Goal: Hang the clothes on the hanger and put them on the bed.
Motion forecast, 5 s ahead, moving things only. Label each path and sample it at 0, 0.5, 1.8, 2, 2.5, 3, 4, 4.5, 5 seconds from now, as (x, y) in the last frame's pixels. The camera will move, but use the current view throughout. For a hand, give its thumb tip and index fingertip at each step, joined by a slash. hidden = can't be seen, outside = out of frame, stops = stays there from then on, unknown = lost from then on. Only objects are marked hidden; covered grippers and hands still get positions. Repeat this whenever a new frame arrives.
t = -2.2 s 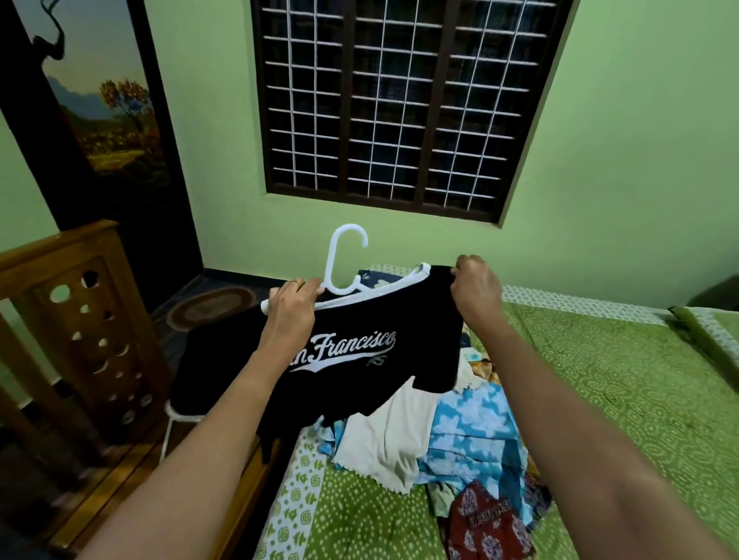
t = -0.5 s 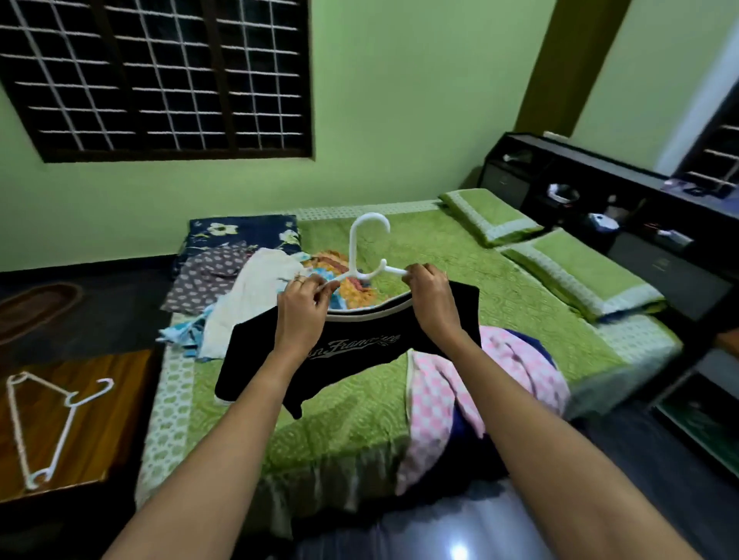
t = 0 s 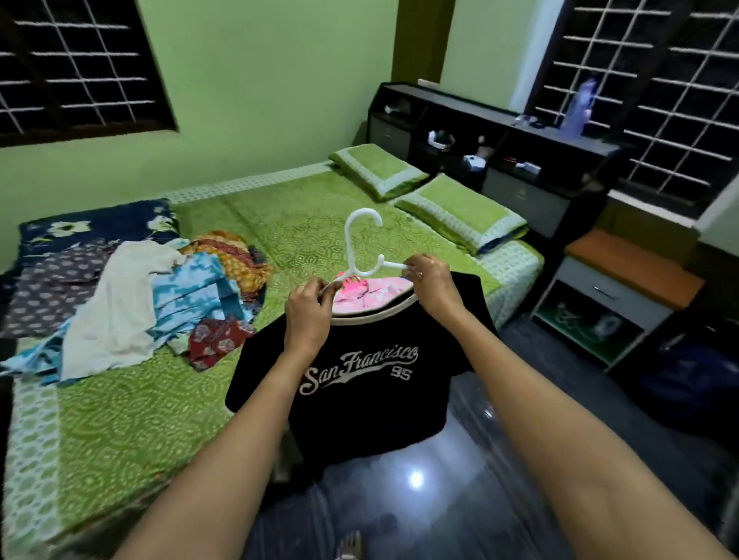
black San Francisco T-shirt: (364, 379) (396, 342) (381, 330) (365, 326) stops
white plastic hanger: (364, 275) (393, 275) (353, 285) (346, 288) stops
left hand: (336, 283)/(325, 296) (380, 268)/(375, 277) (347, 245)/(350, 254) (333, 246)/(337, 258) (243, 253)/(251, 261) outside outside outside outside
right hand: (406, 272)/(407, 271) (429, 262)/(429, 265) (362, 249)/(362, 259) (355, 243)/(353, 258) (268, 237)/(262, 250) (0, 297)/outside outside outside outside

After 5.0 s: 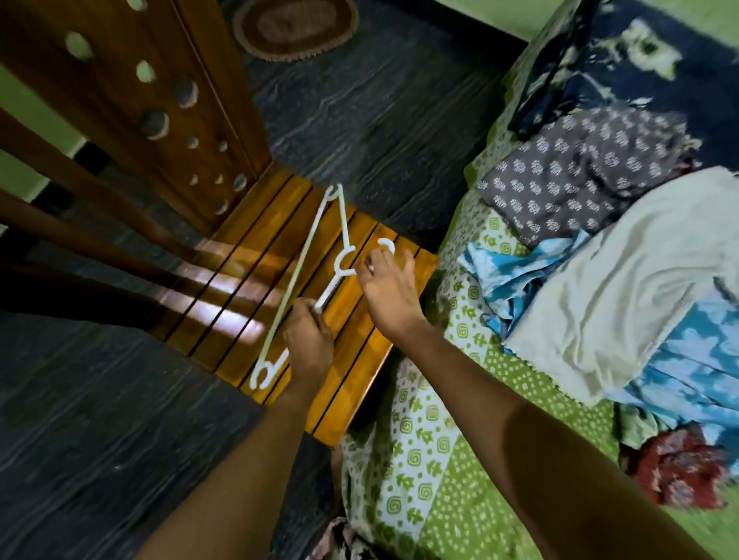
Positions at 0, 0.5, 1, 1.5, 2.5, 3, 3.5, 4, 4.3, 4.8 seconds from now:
white plastic hanger: (320, 277) (568, 286) (720, 310) (636, 290) (588, 284) (693, 224) outside outside hidden hidden
cream ribbed top: (629, 283) (629, 283) (629, 283) (629, 283) (672, 264) (710, 338) outside outside outside (676, 379)
left hand: (318, 306)/(317, 309) (562, 304)/(540, 281) outside/(704, 292) (650, 279)/(627, 267) (600, 272)/(579, 271) (735, 238)/(716, 259) outside outside unknown
right hand: (376, 281)/(365, 275) (678, 273)/(698, 218) outside (697, 327)/(703, 310) (669, 294)/(668, 287) outside outside unknown

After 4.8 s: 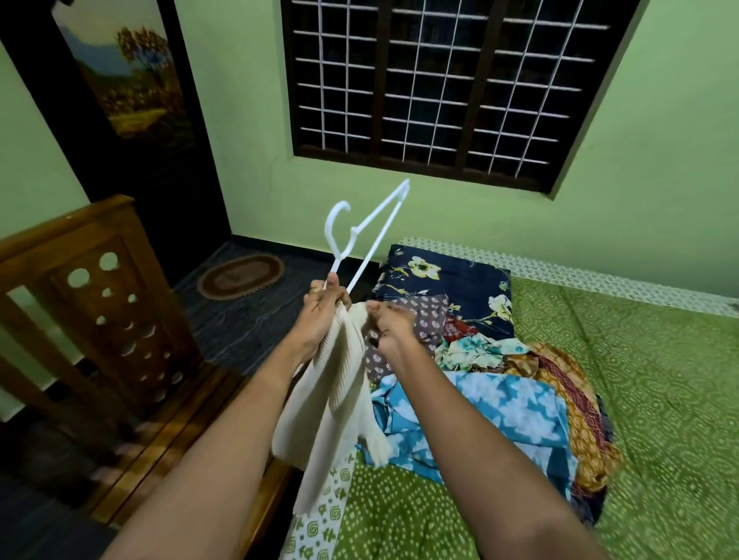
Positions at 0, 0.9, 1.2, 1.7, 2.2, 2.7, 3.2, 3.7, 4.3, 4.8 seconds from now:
white plastic hanger: (346, 268) (352, 284) (351, 277) (340, 241) (319, 243) (340, 284) (347, 299) (359, 298) (361, 286) (368, 276)
cream ribbed top: (331, 398) (351, 397) (348, 390) (329, 371) (335, 369) (418, 372) (461, 353) (439, 354) (393, 342) (412, 361)
left hand: (335, 266)/(348, 313) (367, 282)/(361, 302) (344, 277)/(347, 296) (326, 250)/(324, 265) (305, 254)/(309, 266) (305, 281)/(317, 280) (308, 291)/(320, 281) (328, 284)/(338, 284) (335, 275)/(342, 275) (403, 300)/(392, 307)
right hand: (365, 315)/(367, 308) (353, 323)/(357, 334) (369, 315)/(372, 306) (362, 315)/(364, 319) (404, 347)/(391, 329) (433, 268)/(424, 262) (478, 249)/(474, 244) (440, 250)/(433, 249) (363, 249)/(371, 251) (370, 244)/(382, 244)

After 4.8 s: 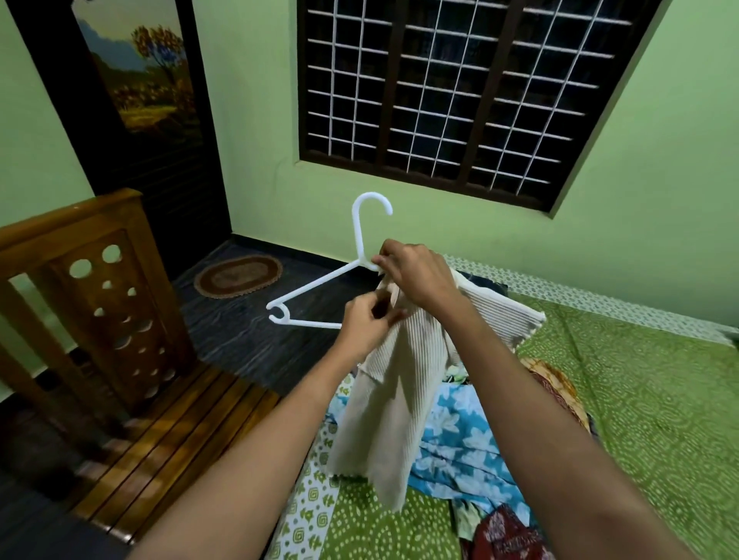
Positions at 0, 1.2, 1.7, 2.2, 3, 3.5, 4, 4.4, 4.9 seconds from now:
white plastic hanger: (372, 283) (417, 299) (400, 292) (404, 299) outside hidden hidden hidden outside
cream ribbed top: (410, 369) (410, 379) (378, 373) (371, 385) outside outside hidden hidden outside
left hand: (405, 309)/(393, 315) (353, 315)/(360, 298) (373, 282)/(365, 275) (382, 284)/(364, 279) outside/(535, 539) unknown
right hand: (375, 252)/(387, 253) (445, 277)/(453, 294) (421, 273)/(440, 291) (435, 288)/(429, 272) outside/(665, 528) unknown

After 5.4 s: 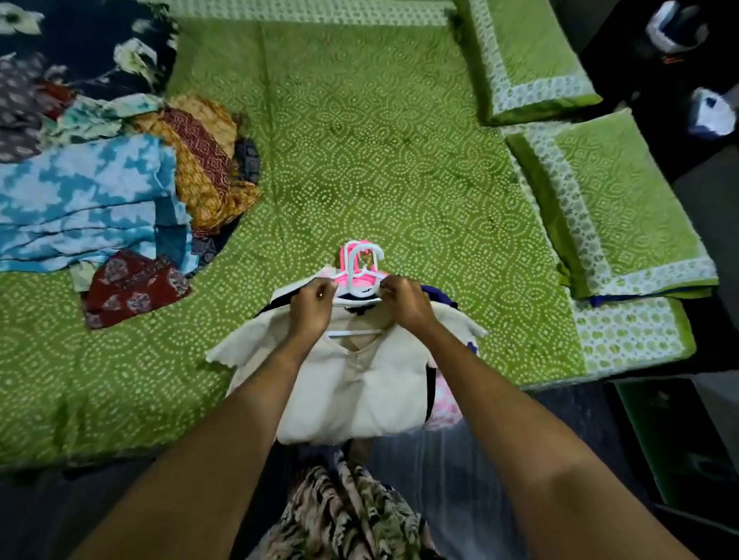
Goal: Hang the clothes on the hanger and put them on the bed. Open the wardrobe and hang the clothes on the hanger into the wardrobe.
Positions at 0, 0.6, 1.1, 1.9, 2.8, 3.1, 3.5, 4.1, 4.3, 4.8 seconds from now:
white plastic hanger: (358, 303) (365, 283) (365, 283) hidden hidden hidden hidden hidden hidden hidden
left hand: (333, 285)/(334, 289) (325, 244)/(337, 255) (376, 197)/(390, 212) unknown
right hand: (384, 293)/(379, 292) (375, 241)/(362, 255) (440, 221)/(416, 227) unknown

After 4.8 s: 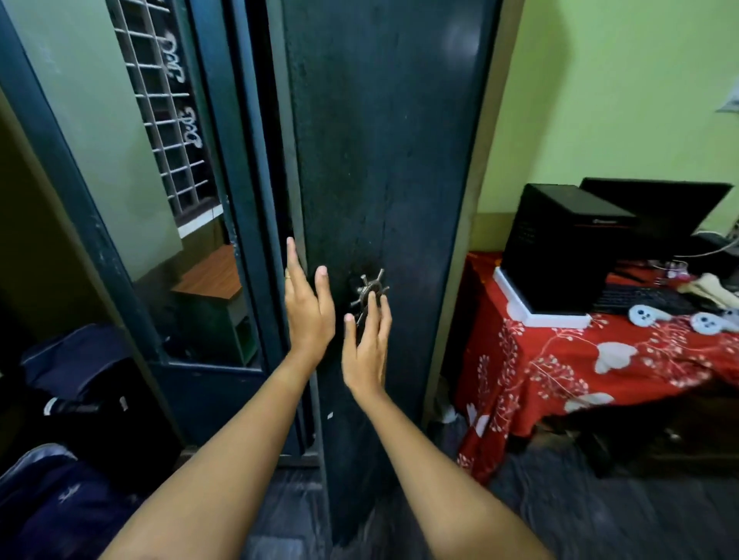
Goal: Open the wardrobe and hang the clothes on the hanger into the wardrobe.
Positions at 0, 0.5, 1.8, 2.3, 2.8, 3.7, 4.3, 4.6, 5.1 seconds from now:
teal wardrobe door with wheel handle: (387, 242) (460, 279) (493, 207) (493, 207) (493, 207) hidden hidden hidden hidden
teal wardrobe door with mirror: (156, 219) (156, 219) (164, 161) (168, 182) (81, 241) outside outside outside hidden
left hand: (319, 267)/(286, 240) (488, 318)/(452, 281) (292, 218)/(293, 188) (288, 228)/(281, 193) (180, 264)/(152, 261) outside outside outside unknown
right hand: (347, 314)/(372, 291) (468, 375)/(460, 353) (302, 226)/(292, 229) (300, 225)/(269, 238) (191, 259)/(150, 284) outside outside outside unknown

